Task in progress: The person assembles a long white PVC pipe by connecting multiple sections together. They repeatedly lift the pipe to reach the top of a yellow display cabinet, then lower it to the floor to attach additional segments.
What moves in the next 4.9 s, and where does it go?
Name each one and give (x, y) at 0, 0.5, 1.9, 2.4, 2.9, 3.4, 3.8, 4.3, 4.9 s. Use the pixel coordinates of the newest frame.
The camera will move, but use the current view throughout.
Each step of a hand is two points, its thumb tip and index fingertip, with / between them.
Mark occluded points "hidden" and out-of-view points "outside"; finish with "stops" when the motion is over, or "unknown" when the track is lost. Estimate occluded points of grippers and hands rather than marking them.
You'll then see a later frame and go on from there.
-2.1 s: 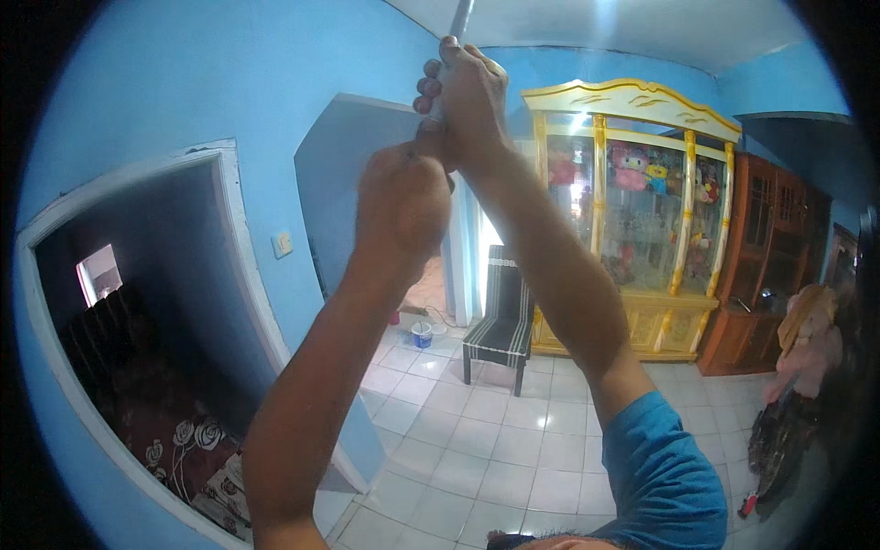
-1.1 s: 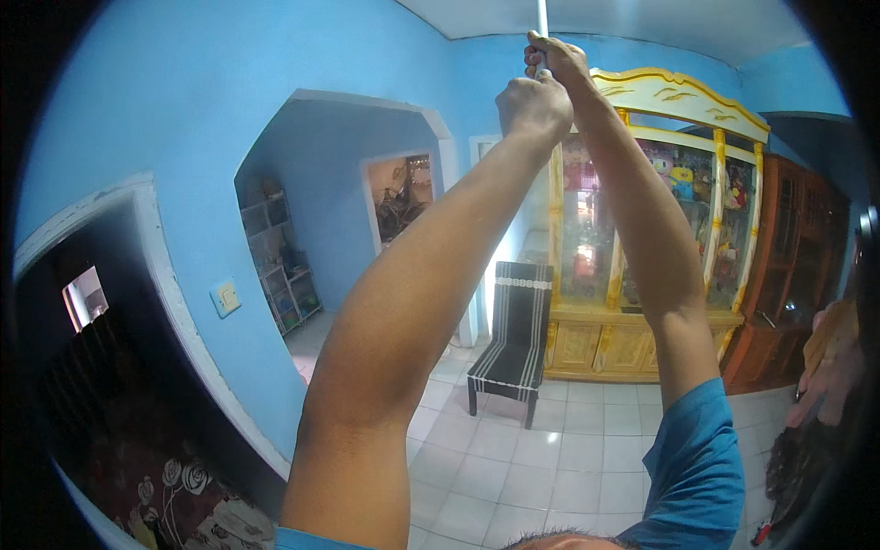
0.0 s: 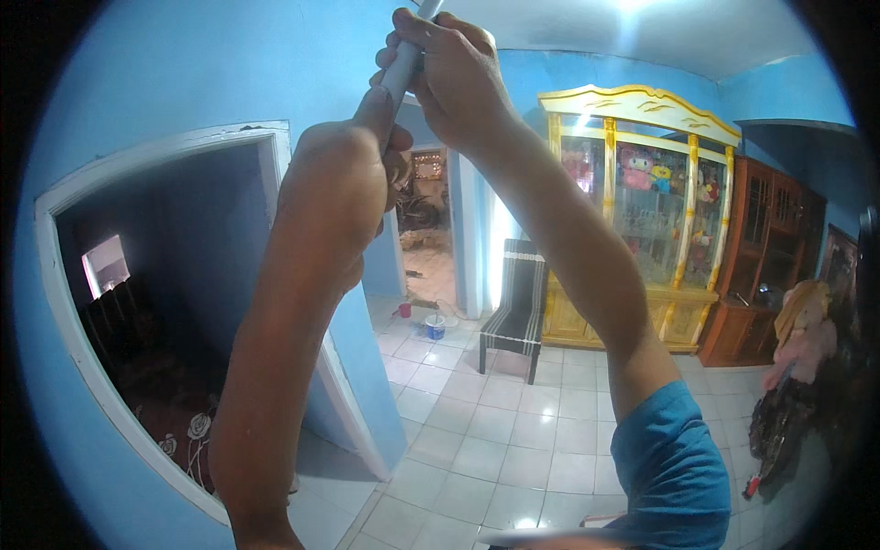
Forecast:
paint roller on long gray pole with orange grip: (428, 11) (489, 53) (463, 62) (347, 80) (451, 71) (505, 76) (527, 121) (610, 348) (626, 488)
left hand: (386, 89)/(399, 146) (478, 100)/(472, 125) (450, 90)/(457, 110) (326, 114)/(345, 141) (439, 108)/(442, 131) (495, 107)/(491, 123) (522, 218)/(520, 222) (468, 302)/(473, 296) (456, 354)/(478, 376)
right hand: (406, 16)/(394, 29) (478, 48)/(477, 56) (458, 53)/(454, 62) (354, 46)/(349, 57) (447, 70)/(443, 73) (498, 82)/(495, 85) (523, 137)/(522, 143) (577, 431)/(578, 446) outside

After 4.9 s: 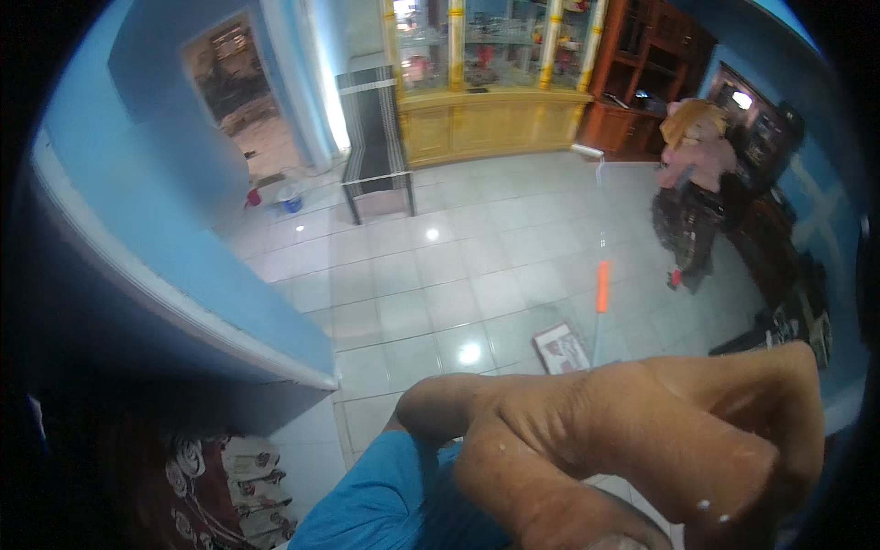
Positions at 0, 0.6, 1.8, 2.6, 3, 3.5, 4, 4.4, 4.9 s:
paint roller on long gray pole with orange grip: (600, 327) (657, 405) (627, 392) (640, 409) (652, 423) (644, 400) (646, 413) (651, 411) (641, 421)
right hand: (663, 419)/(656, 430) (675, 468)/(669, 477) (658, 425)/(657, 438) (668, 435)/(668, 441) (685, 453)/(682, 458) (668, 426)/(663, 421) (672, 438)/(666, 432) (680, 439)/(674, 434) (667, 445)/(663, 440)

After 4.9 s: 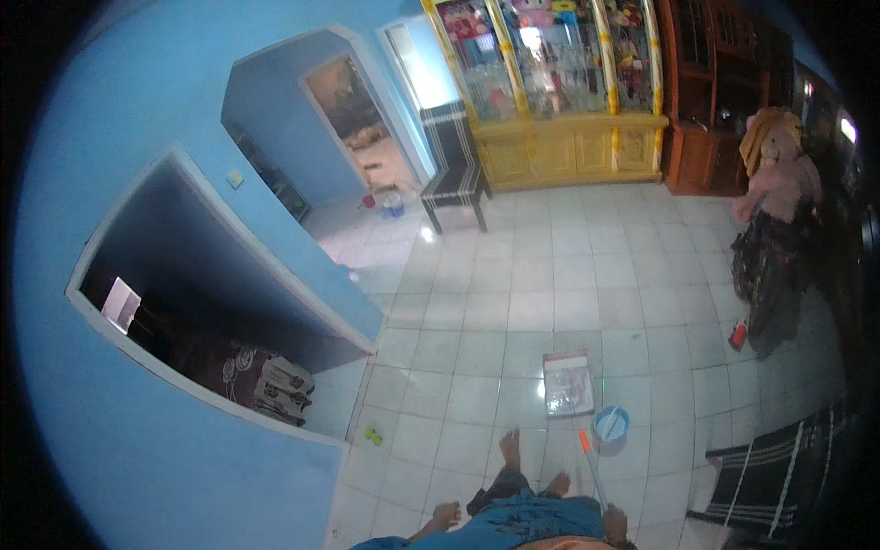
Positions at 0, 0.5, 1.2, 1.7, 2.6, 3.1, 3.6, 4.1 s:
paint roller on long gray pole with orange grip: (593, 467) (600, 475) (600, 369) (568, 329) (498, 67) (508, 28) outside outside
left hand: (458, 498)/(463, 503) (485, 458)/(485, 464) (552, 243)/(570, 242) (514, 179)/(537, 194) (471, 78)/(490, 97) outside outside outside
right hand: (607, 511)/(611, 504) (617, 514)/(621, 508) (615, 477)/(618, 477) (593, 439)/(592, 443) (519, 284)/(527, 280) (529, 148)/(531, 150) (522, 38)/(520, 45) (504, 12)/(505, 16)

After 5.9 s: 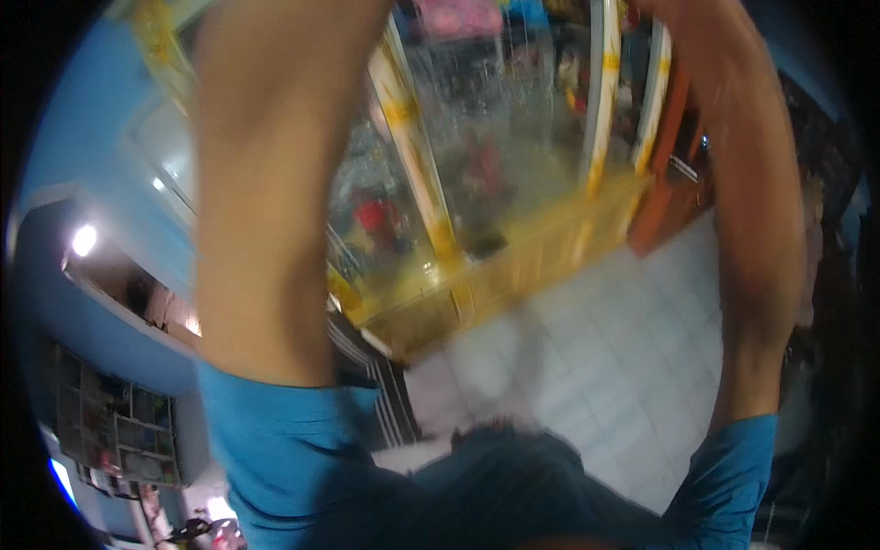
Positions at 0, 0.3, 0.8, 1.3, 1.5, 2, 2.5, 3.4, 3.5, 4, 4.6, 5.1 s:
paint roller on long gray pole with orange grip: hidden hidden hidden (308, 135) (352, 134) (391, 154) (391, 179) (376, 224) (377, 222) (372, 220) (402, 194) (402, 196)
black smartphone: (484, 247) (484, 247) (484, 247) (484, 247) (479, 249) (479, 253) (481, 256) (608, 299) (591, 248) (575, 226) (615, 316) (568, 221)

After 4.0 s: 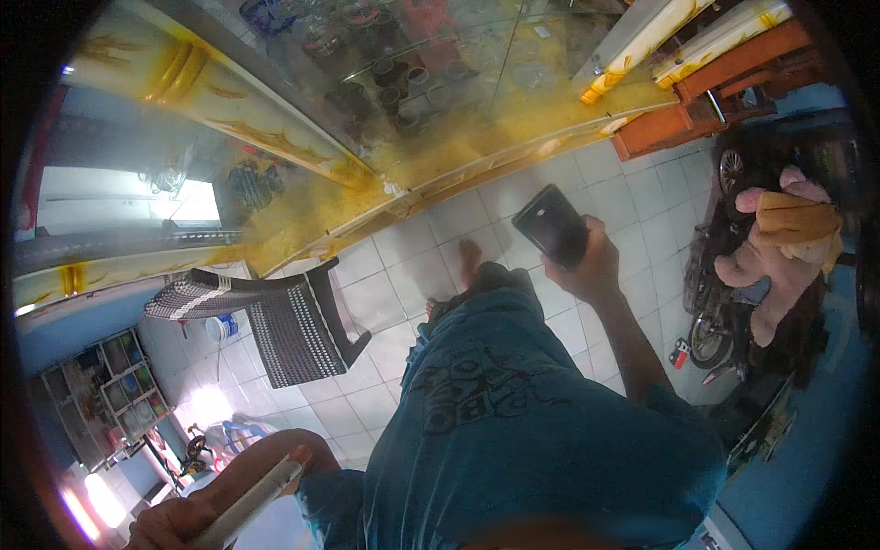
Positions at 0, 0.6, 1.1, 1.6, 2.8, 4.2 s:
paint roller on long gray pole with orange grip: (227, 522) (236, 516) (244, 535) hidden hidden hidden
black smartphone: (553, 227) (570, 303) (545, 130) (533, 126) (538, 158) (538, 158)
right hand: (550, 257)/(574, 224) (591, 310)/(579, 289) (524, 127)/(551, 146) (511, 140)/(533, 136) unknown

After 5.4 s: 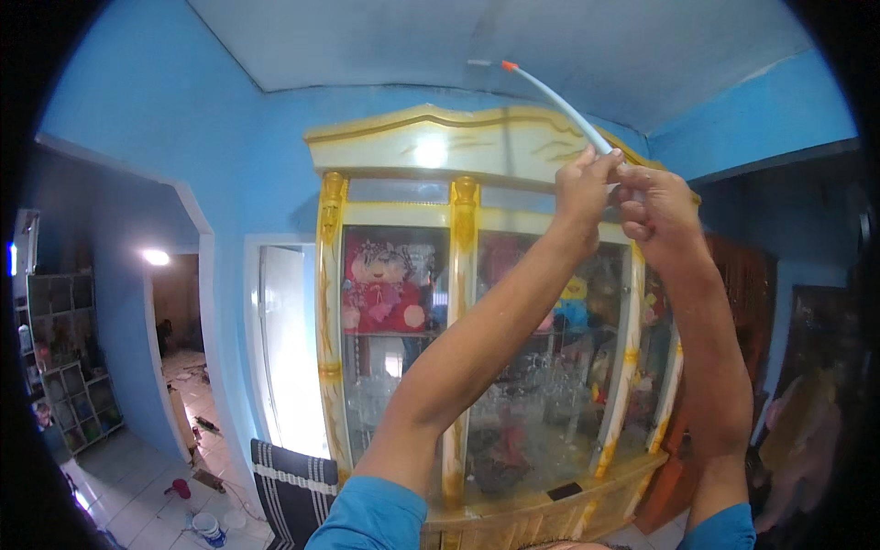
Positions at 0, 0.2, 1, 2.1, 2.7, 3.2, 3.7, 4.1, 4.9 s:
paint roller on long gray pole with orange grip: (564, 106) (632, 94) (590, 110) (769, 151) (567, 143) (709, 131) hidden (757, 87) (483, 71)
left hand: (613, 151)/(618, 154) (707, 164)/(709, 172) (637, 161)/(641, 164) (828, 248)/(813, 256) (606, 193)/(606, 194) (773, 238)/(773, 241) unknown
right hand: (625, 166)/(617, 172) (731, 187)/(713, 195) (640, 175)/(635, 184) (841, 294)/(808, 267) (606, 206)/(597, 204) (803, 279)/(777, 260) unknown

